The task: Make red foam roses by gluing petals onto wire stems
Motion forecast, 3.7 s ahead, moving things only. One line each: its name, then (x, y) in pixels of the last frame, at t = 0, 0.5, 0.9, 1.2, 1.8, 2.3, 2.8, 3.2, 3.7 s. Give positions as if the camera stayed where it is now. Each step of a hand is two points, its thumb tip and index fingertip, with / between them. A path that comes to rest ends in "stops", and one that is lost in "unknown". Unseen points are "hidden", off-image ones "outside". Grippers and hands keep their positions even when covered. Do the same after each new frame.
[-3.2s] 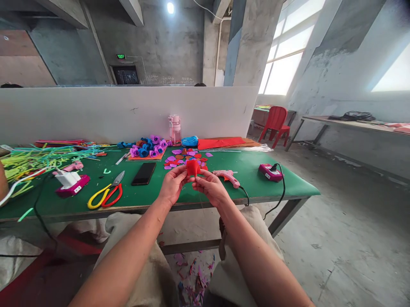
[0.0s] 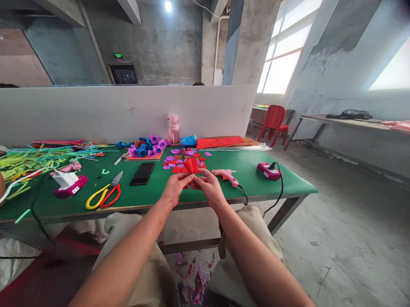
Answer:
right hand: (193, 176)/(195, 173) (195, 176)/(193, 171) (196, 177)/(194, 173) (195, 178)/(193, 172) (193, 181)/(190, 171) (194, 181)/(189, 170) (200, 171)/(197, 169) (197, 173)/(194, 174) (197, 175)/(194, 168)

